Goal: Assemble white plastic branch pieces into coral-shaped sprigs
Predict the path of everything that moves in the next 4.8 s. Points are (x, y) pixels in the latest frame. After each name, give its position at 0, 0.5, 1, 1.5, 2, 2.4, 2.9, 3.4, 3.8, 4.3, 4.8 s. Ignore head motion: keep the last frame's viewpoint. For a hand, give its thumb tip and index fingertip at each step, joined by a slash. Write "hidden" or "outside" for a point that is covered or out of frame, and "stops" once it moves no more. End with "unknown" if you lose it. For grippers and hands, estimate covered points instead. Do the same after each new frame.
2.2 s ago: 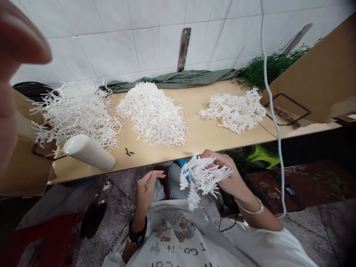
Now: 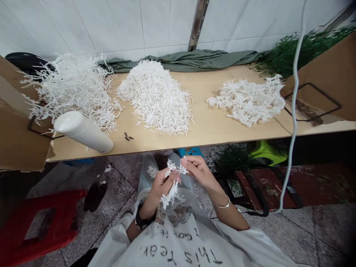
white plastic branch bunch: (172, 183) (166, 185) (162, 179) (161, 179) (155, 181) (155, 178) (158, 190) (153, 177) (157, 178) (157, 189) (151, 179)
left hand: (177, 171)/(178, 183) (166, 173)/(170, 186) (163, 167)/(168, 171) (160, 169)/(162, 180) (154, 173)/(160, 186) (152, 167)/(156, 178) (159, 177)/(157, 194) (151, 165)/(157, 180) (155, 167)/(159, 179) (154, 176)/(163, 186) (148, 166)/(156, 177)
right hand: (182, 159)/(192, 171) (246, 124)/(238, 142) (179, 115)/(179, 107) (164, 164)/(176, 170) (212, 110)/(209, 128) (159, 171)/(168, 173) (196, 135)/(196, 151) (178, 122)/(177, 120) (161, 175)/(170, 177) (217, 120)/(214, 139) (162, 144)/(162, 145)

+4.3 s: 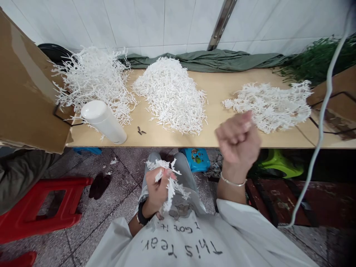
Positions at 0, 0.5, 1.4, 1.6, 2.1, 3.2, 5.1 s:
white plastic branch bunch: (169, 182) (162, 172) (167, 183) (168, 187) (168, 179) (168, 175) (154, 184)
left hand: (168, 170)/(174, 180) (162, 159)/(167, 171) unknown
right hand: (243, 118)/(236, 138) (177, 140)/(175, 141) (235, 148)/(241, 160) (221, 142)/(210, 154) (177, 169)/(173, 172) (177, 161)/(179, 163) (257, 133)/(229, 157)

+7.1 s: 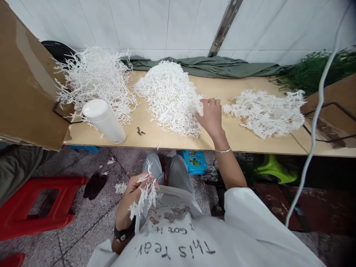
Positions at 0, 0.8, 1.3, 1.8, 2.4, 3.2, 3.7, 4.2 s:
white plastic branch bunch: (146, 191) (147, 185) (154, 184) (160, 186) (144, 182) (158, 178) (165, 178) (168, 175)
left hand: (150, 178)/(152, 189) (152, 171)/(155, 182) (161, 171)/(164, 183) (167, 175)/(167, 186) (136, 163)/(153, 170) (154, 168)/(159, 157) (167, 171)/(165, 162) (162, 163)/(160, 162)
right hand: (202, 105)/(196, 106) (168, 145)/(166, 146) (187, 122)/(183, 120) (162, 169)/(169, 172) (211, 111)/(211, 109) (163, 167)/(167, 167) (171, 152)/(175, 161) (173, 160)/(176, 162)

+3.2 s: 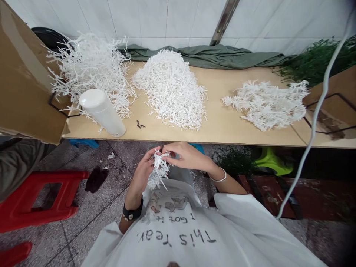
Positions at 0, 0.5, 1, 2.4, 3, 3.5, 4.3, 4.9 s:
white plastic branch bunch: (159, 169) (165, 169) (168, 166) (172, 172) (173, 171) (170, 168) (168, 168) (167, 166)
left hand: (154, 159)/(159, 149) (167, 162)/(165, 153) (162, 154)/(160, 154) (174, 160)/(177, 158) (171, 160)/(173, 161) (169, 158)/(169, 162) (164, 156)/(163, 163) (163, 155)/(161, 161)
right hand: (163, 159)/(167, 159) (172, 143)/(176, 152) (174, 151)/(176, 153) (181, 149)/(185, 158) (212, 107)/(212, 111) (172, 158)/(180, 166) (200, 106)/(198, 101) (170, 152)/(160, 149)

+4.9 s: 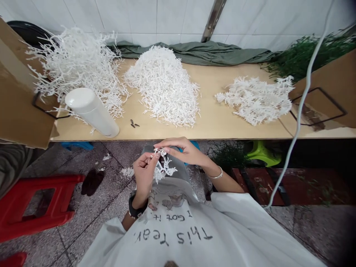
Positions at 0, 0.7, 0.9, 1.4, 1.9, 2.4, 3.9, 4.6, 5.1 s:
white plastic branch bunch: (162, 165) (168, 178) (171, 178) (165, 176) (161, 174) (168, 160) (181, 178) (179, 174) (159, 170)
left hand: (157, 154)/(156, 160) (165, 163)/(165, 165) (165, 162)/(161, 176) (158, 155)/(154, 170) (147, 152)/(148, 170) (158, 147)/(160, 157) (172, 162)/(165, 178) (173, 158)/(164, 171) (143, 151)/(148, 161)
right hand: (165, 151)/(155, 148) (166, 154)/(176, 163) (168, 154)/(180, 164) (174, 147)/(179, 158) (212, 131)/(205, 152) (179, 114)/(175, 111) (192, 105)/(191, 112) (183, 153)/(193, 165) (228, 99)/(219, 112)

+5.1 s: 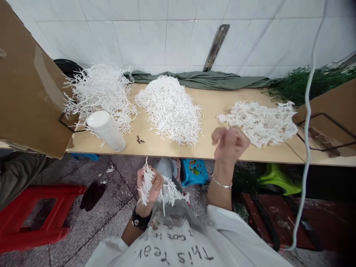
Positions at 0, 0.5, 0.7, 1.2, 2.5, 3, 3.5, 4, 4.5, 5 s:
white plastic branch bunch: (160, 188) (170, 177) (173, 180) (174, 182) (163, 174) (163, 175) (168, 173) (163, 174) (167, 177) (170, 181)
left hand: (147, 167)/(150, 177) (165, 165)/(167, 171) (171, 168)/(171, 173) (173, 170)/(172, 177) (154, 162)/(152, 173) (155, 162)/(156, 172) (159, 163)/(153, 177) (152, 161)/(150, 175) (160, 165)/(154, 179) (163, 169)/(153, 184)
right hand: (223, 127)/(217, 136) (184, 154)/(181, 160) (186, 166)/(185, 172) (176, 177)/(180, 175) (197, 122)/(197, 121) (162, 168)/(159, 164) (177, 147)/(179, 151) (185, 127)/(183, 123) (167, 165)/(180, 169) (175, 167)/(191, 172)

